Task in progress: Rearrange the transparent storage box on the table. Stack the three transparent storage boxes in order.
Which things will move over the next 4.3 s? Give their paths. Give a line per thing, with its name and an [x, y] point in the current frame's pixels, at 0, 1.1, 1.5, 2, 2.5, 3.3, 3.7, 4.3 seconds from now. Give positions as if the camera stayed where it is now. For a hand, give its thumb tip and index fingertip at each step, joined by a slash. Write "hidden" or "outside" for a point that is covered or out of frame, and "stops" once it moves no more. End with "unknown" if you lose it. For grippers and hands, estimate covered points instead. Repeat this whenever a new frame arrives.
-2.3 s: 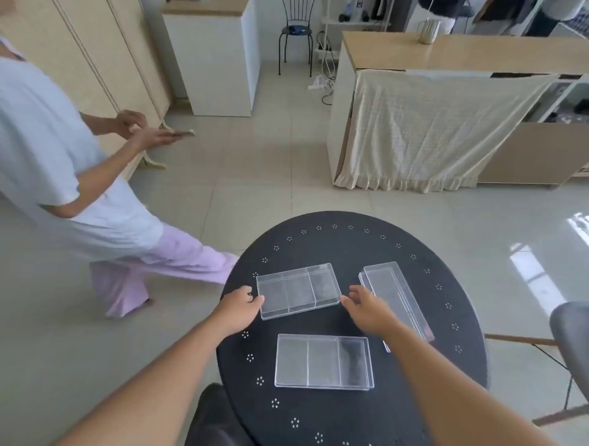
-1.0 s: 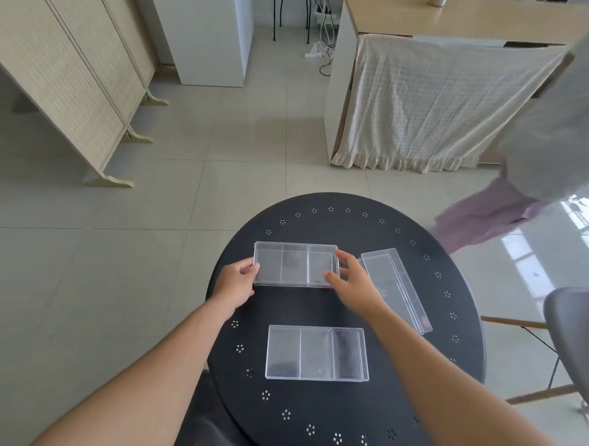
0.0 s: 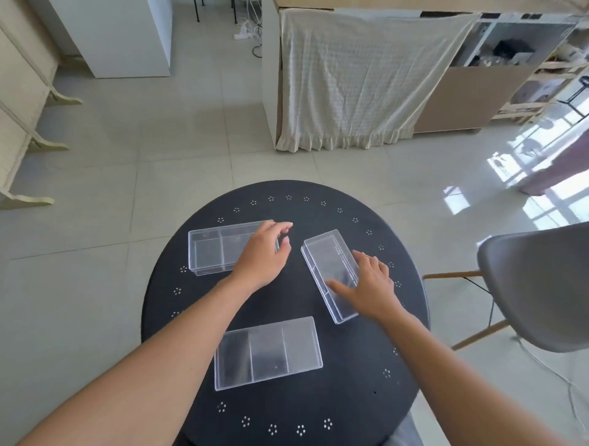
clear three-compartment plastic box: [333, 274] [347, 265] [348, 283] stops
left hand: [284, 237]/[290, 226] [323, 273]/[307, 261] [311, 271]/[307, 281] [296, 278]/[294, 269] [212, 345]/[206, 334] [209, 343]/[217, 378] [223, 365]/[221, 372] [220, 343]/[206, 328]
right hand: [327, 279]/[356, 251] [382, 299]/[395, 279] [386, 290]/[397, 267] [376, 302]/[387, 276] [335, 367]/[331, 349] [327, 365]/[329, 330] [308, 370]/[315, 333] [307, 351]/[306, 328]

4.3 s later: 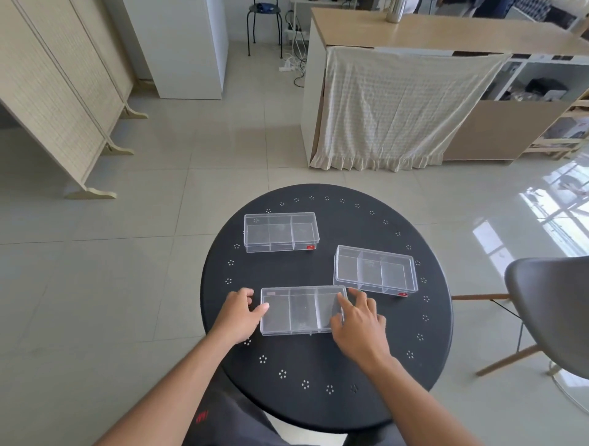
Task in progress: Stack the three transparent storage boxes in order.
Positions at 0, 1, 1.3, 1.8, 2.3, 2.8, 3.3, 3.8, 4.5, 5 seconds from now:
clear three-compartment plastic box: [281, 232] [289, 203] stops
clear three-compartment plastic box: [375, 270] [375, 270] [375, 270] [371, 269] [373, 270] [337, 256] [288, 247] stops
clear three-compartment plastic box: [303, 310] [306, 307] [306, 307] [306, 307] [306, 307] [306, 307] [306, 307] [306, 307] [298, 304] [287, 285]
left hand: [265, 303]/[253, 292] [266, 221]/[264, 206] [268, 222]/[266, 202] [338, 273]/[338, 252] [355, 286]/[350, 263] [321, 270]/[315, 250] [270, 264]/[265, 246] [269, 266]/[265, 244] [276, 311]/[281, 287] [268, 289]/[269, 268]
right hand: [339, 316]/[339, 300] [314, 226]/[320, 209] [318, 224]/[325, 206] [392, 272]/[400, 257] [404, 293]/[411, 271] [367, 277]/[373, 255] [319, 266]/[323, 245] [320, 268]/[323, 244] [326, 312]/[320, 294] [314, 297]/[309, 273]

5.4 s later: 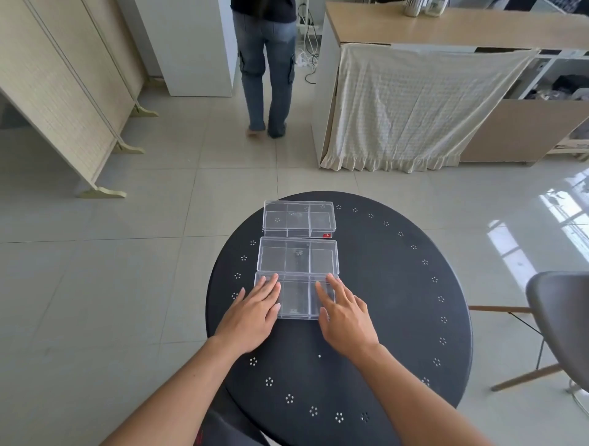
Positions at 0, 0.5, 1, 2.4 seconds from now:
clear three-compartment plastic box: [298, 257] [299, 249] [299, 245] [290, 267]
clear three-compartment plastic box: [297, 296] [299, 286] [298, 283] [290, 309]
left hand: [276, 301]/[278, 278] [278, 291]/[280, 269] [271, 262]/[261, 236] [277, 266]/[260, 241]
right hand: [324, 309]/[320, 281] [326, 297]/[321, 271] [322, 268]/[337, 241] [308, 264]/[324, 240]

